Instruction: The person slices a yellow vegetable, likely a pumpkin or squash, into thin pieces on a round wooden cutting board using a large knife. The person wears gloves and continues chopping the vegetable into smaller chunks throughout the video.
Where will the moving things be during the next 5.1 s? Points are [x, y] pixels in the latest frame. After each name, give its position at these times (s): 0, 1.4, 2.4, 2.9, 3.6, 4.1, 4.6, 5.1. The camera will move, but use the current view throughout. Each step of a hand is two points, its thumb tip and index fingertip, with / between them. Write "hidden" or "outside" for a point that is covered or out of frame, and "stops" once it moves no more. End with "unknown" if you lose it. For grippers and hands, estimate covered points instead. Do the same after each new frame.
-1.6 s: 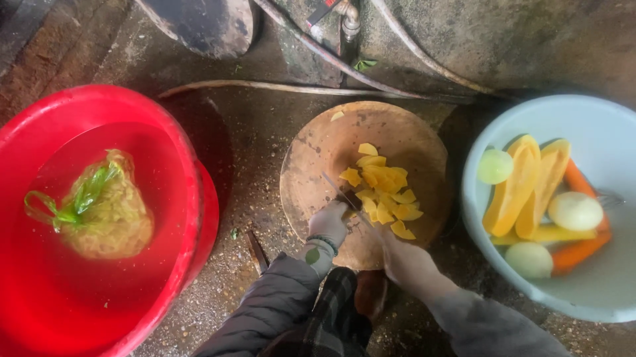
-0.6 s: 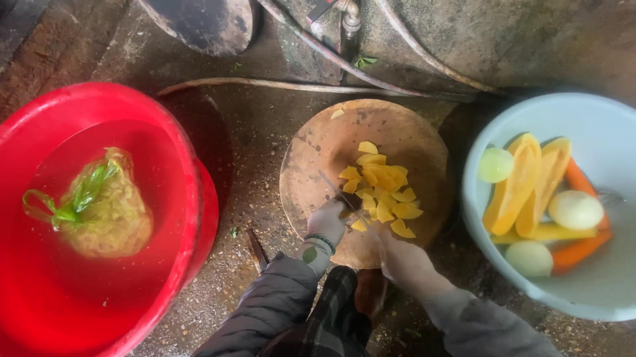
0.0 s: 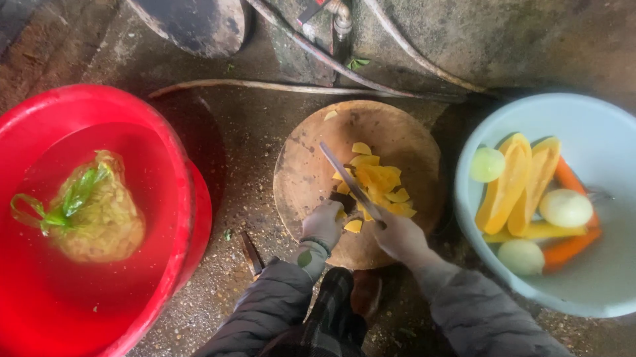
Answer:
large steel knife with dark wooden handle: [354, 186] [353, 191] hidden hidden [367, 205] [352, 215] [334, 186] [336, 187]
knife with light wooden handle: [251, 253] [230, 272] outside outside hidden hidden hidden hidden
short yellow squash piece: [340, 213] [319, 204] [319, 204] [324, 207] [332, 212] [331, 220] stops
left hand: [344, 220]/[343, 209] [231, 265]/[223, 253] outside outside [339, 212]/[335, 202] [333, 215]/[335, 207] stops
right hand: [362, 234]/[356, 217] [405, 243]/[402, 232] unknown

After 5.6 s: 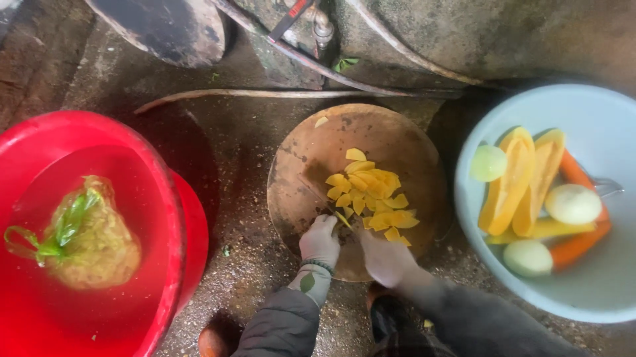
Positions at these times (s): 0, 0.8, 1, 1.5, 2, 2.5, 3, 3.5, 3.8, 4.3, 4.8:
large steel knife with dark wooden handle: [336, 210] [352, 228] [335, 212] [347, 227] [347, 228] [338, 223] [339, 228] [336, 214] [323, 203] [328, 211] [333, 217]
right hand: [372, 255]/[363, 235] [371, 252]/[366, 252] [363, 246]/[361, 233] [360, 247]/[357, 239] [375, 265]/[371, 255] [358, 245]/[355, 237] [373, 265]/[370, 259] [367, 249]/[366, 246] [363, 250]/[358, 240] [365, 257]/[360, 236] [357, 244]/[355, 243]

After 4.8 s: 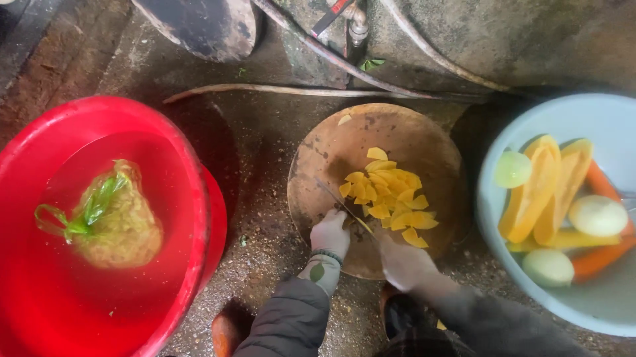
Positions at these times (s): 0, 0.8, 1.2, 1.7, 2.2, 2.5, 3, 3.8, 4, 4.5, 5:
large steel knife with dark wooden handle: [353, 215] [342, 202] [335, 196] [333, 195] [339, 206] [343, 214] [338, 203] [358, 204] [363, 213] [351, 202] [345, 193]
right hand: [375, 243]/[373, 243] [382, 250]/[374, 237] [376, 248]/[374, 245] [371, 251]/[371, 234] [377, 255]/[374, 241] [377, 253]/[378, 252] [377, 253]/[375, 244] [387, 241]/[389, 243] [398, 260]/[391, 252] [382, 240]/[386, 245] [378, 234]/[377, 235]

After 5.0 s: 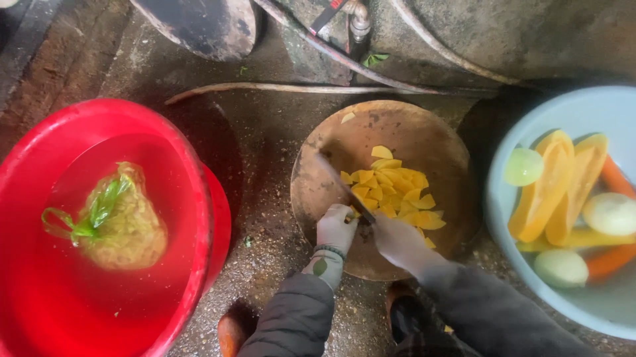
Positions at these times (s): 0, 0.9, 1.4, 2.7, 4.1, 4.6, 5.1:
large steel knife with dark wooden handle: [348, 190] [357, 214] [350, 207] [351, 214] [364, 205] [373, 187] [413, 220]
left hand: [355, 220]/[351, 216] [356, 217]/[350, 213] [355, 219]/[352, 214] [352, 218]/[349, 216] [350, 211]/[351, 209] [385, 238]/[404, 228] [346, 197]/[380, 171]
right hand: [382, 232]/[381, 233] [395, 254]/[386, 226] [388, 252]/[384, 237] [386, 253]/[383, 249] [381, 228]/[385, 218] [403, 236]/[418, 203] [431, 258]/[445, 226]

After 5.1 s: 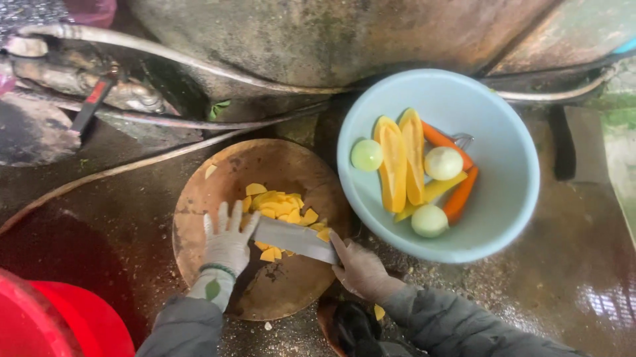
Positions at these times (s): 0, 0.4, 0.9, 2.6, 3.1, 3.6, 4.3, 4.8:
large steel knife with dark wooden handle: [303, 242] [303, 244] [303, 244] [303, 244] [292, 240] [257, 257] [259, 226] [259, 230]
long narrow yellow squash strip: [432, 192] [432, 192] [432, 192] [391, 224] [211, 303] [216, 308] [252, 293] [241, 281]
left hand: [240, 248]/[259, 211] [244, 280]/[244, 262] [254, 287]/[253, 272] [300, 256]/[300, 249] [221, 286]/[200, 280] [222, 286]/[192, 282] [253, 278]/[236, 269] [240, 263]/[232, 248]
right hand: [333, 268]/[332, 233] [430, 315]/[425, 312] [383, 312]/[380, 308] [413, 251]/[413, 246] [329, 272]/[320, 236] [294, 278]/[291, 271] [290, 259]/[289, 244] [296, 255]/[291, 264]

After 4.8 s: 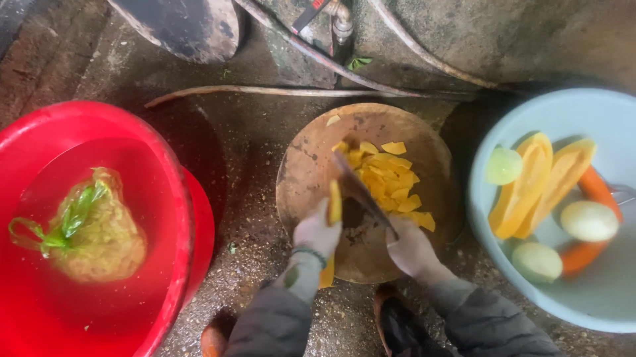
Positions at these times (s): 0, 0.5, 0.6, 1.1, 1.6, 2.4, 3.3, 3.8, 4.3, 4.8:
large steel knife with dark wooden handle: [366, 195] [364, 211] [356, 206] [349, 199] [347, 197] [348, 198] [343, 195] [335, 193] [342, 203] [345, 206]
long narrow yellow squash strip: [331, 234] [341, 233] [341, 234] [341, 237] [341, 238] [342, 241] [341, 243] stops
left hand: [337, 218]/[331, 200] [340, 221]/[346, 198] [339, 220]/[344, 201] [344, 220]/[340, 198] [345, 218]/[337, 196] [345, 220]/[339, 199] [346, 219]/[341, 203] [349, 219]/[339, 207] stops
right hand: [392, 235]/[384, 240] [387, 260]/[379, 228] [381, 264]/[378, 230] [379, 249]/[376, 245] [379, 251]/[372, 238] [368, 241]/[368, 230] [370, 236]/[366, 230] [379, 242]/[372, 233] [379, 244]/[376, 238] [371, 229]/[366, 229]

